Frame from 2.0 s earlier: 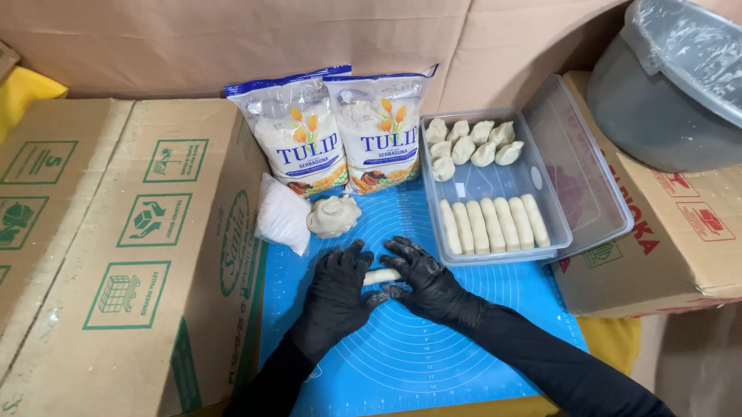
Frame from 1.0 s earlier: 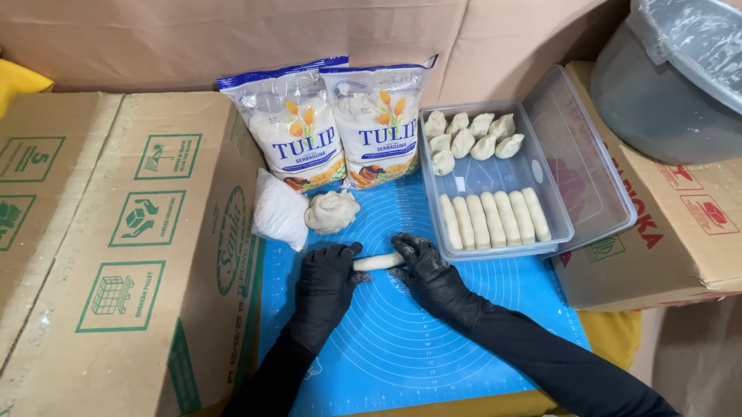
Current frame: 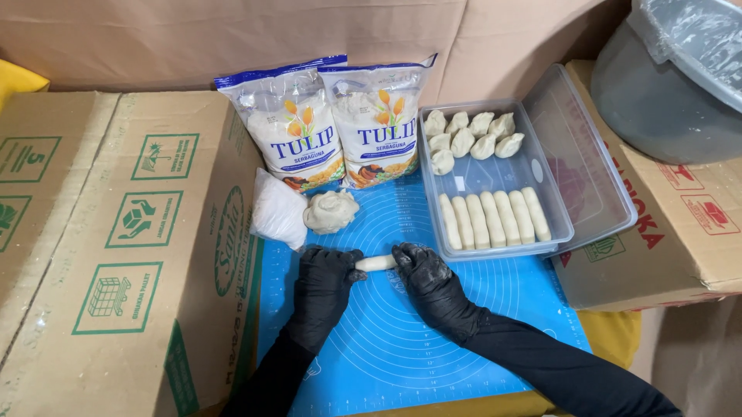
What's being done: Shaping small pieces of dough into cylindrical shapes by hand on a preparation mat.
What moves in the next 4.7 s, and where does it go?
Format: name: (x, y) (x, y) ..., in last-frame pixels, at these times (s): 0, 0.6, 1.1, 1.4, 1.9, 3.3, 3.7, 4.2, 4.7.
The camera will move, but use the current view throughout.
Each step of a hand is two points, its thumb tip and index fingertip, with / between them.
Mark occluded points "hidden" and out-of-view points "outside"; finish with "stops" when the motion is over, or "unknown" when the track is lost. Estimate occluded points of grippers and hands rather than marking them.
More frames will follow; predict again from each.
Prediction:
left hand: (371, 272)/(362, 256) (384, 275)/(378, 247) (387, 269)/(375, 240) (387, 281)/(369, 240) (387, 286)/(371, 245) (382, 275)/(373, 243) (379, 270)/(372, 247) stops
right hand: (388, 256)/(397, 245) (381, 257)/(393, 248) (385, 269)/(384, 246) (385, 269)/(378, 243) (386, 274)/(379, 248) (390, 272)/(386, 247) (391, 265)/(389, 248) (393, 268)/(390, 243) (407, 263)/(395, 238)

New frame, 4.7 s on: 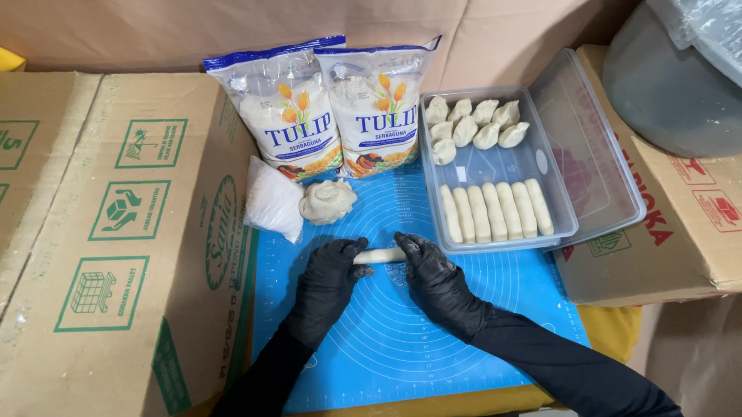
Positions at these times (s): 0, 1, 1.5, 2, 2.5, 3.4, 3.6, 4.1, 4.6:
rolled dough cylinder: (379, 256) (378, 256) (380, 261) (379, 263) (378, 266) (372, 269) (372, 269) (376, 269) (379, 274)
left hand: (373, 267)/(369, 239) (379, 272)/(375, 235) (385, 272)/(381, 243) (389, 269)/(373, 228) (381, 280)/(373, 248) (376, 283)/(371, 250) (376, 286)/(369, 253) stops
right hand: (406, 257)/(395, 231) (407, 263)/(386, 237) (407, 264)/(387, 243) (392, 266)/(388, 244) (387, 271)/(384, 250) (381, 278)/(372, 254) (382, 279)/(373, 252) (384, 272)/(381, 240) (403, 264)/(401, 253)

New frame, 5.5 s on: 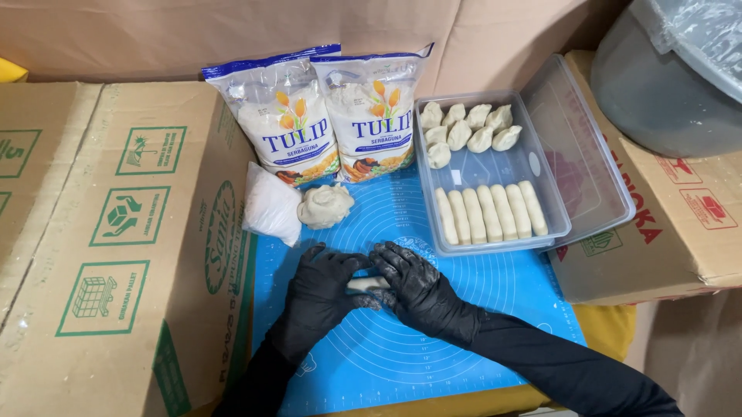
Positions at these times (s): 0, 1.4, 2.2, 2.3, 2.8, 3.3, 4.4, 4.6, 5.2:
rolled dough cylinder: (370, 284) (457, 204) (469, 207) (468, 209) (462, 213) (459, 216) stops
left hand: (380, 301)/(371, 263) (321, 238)/(331, 234) (326, 239)/(334, 233) (326, 238)/(334, 232) (327, 239)/(335, 233) (326, 238)/(335, 233) (317, 241)/(322, 229) (300, 241)/(297, 223) (283, 222)/(279, 202)
right hand: (379, 294)/(371, 258) (461, 192)/(451, 172) (459, 188)/(462, 179) (458, 189)/(464, 181) (450, 200)/(461, 195) (456, 205)/(463, 193) (474, 202)/(472, 174) (411, 247)/(397, 231) (313, 232)/(312, 179)

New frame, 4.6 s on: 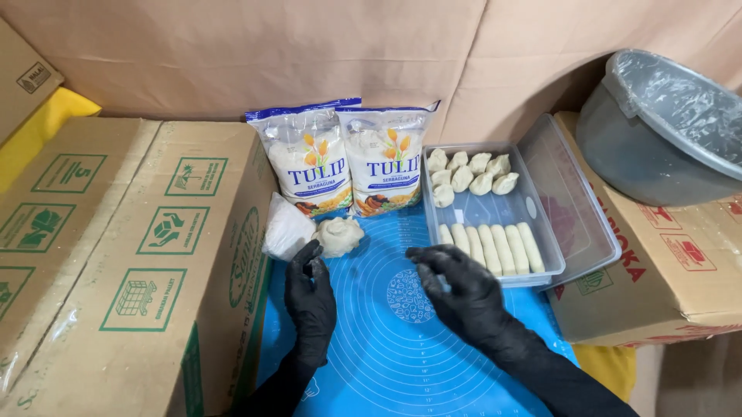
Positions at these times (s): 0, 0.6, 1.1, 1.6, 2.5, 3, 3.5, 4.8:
large dough lump: (339, 236) (331, 236) (341, 230) (351, 232) (355, 245) (348, 242) (332, 238) (334, 236)
small dough piece: hidden hidden hidden hidden hidden (390, 235) (385, 226) (365, 239)
left hand: (319, 262)/(317, 246) (304, 245)/(303, 226) (313, 239)/(302, 221) (352, 230)/(330, 208) (366, 242)/(345, 221) (349, 233)/(328, 217) (318, 223)/(307, 210) (353, 231)/(333, 210)
right hand: (421, 269)/(409, 254) (330, 256)/(333, 208) (338, 246)/(349, 212) (349, 249)/(354, 210) (378, 218)/(373, 223) (395, 202)/(395, 225) (390, 203)/(377, 209) (354, 224)/(351, 214)

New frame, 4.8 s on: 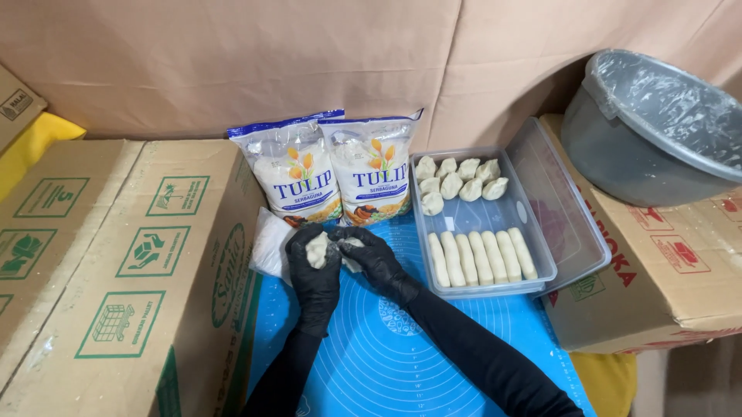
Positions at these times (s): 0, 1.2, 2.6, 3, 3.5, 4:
large dough lump: (318, 250) (328, 245) (324, 252) (331, 260) stops
small dough piece: (351, 251) (359, 238) (365, 226) (357, 240) (351, 242) (356, 246)
left hand: (336, 244)/(315, 224) (336, 245)/(323, 235) (338, 252)/(320, 224) (351, 253)/(337, 220) (351, 247)/(341, 225) (343, 251)/(339, 239)
right hand: (339, 236)/(336, 227) (353, 227)/(362, 213) (368, 211)/(368, 202) (360, 208)/(361, 207) (348, 211)/(349, 210) (357, 218)/(350, 224)

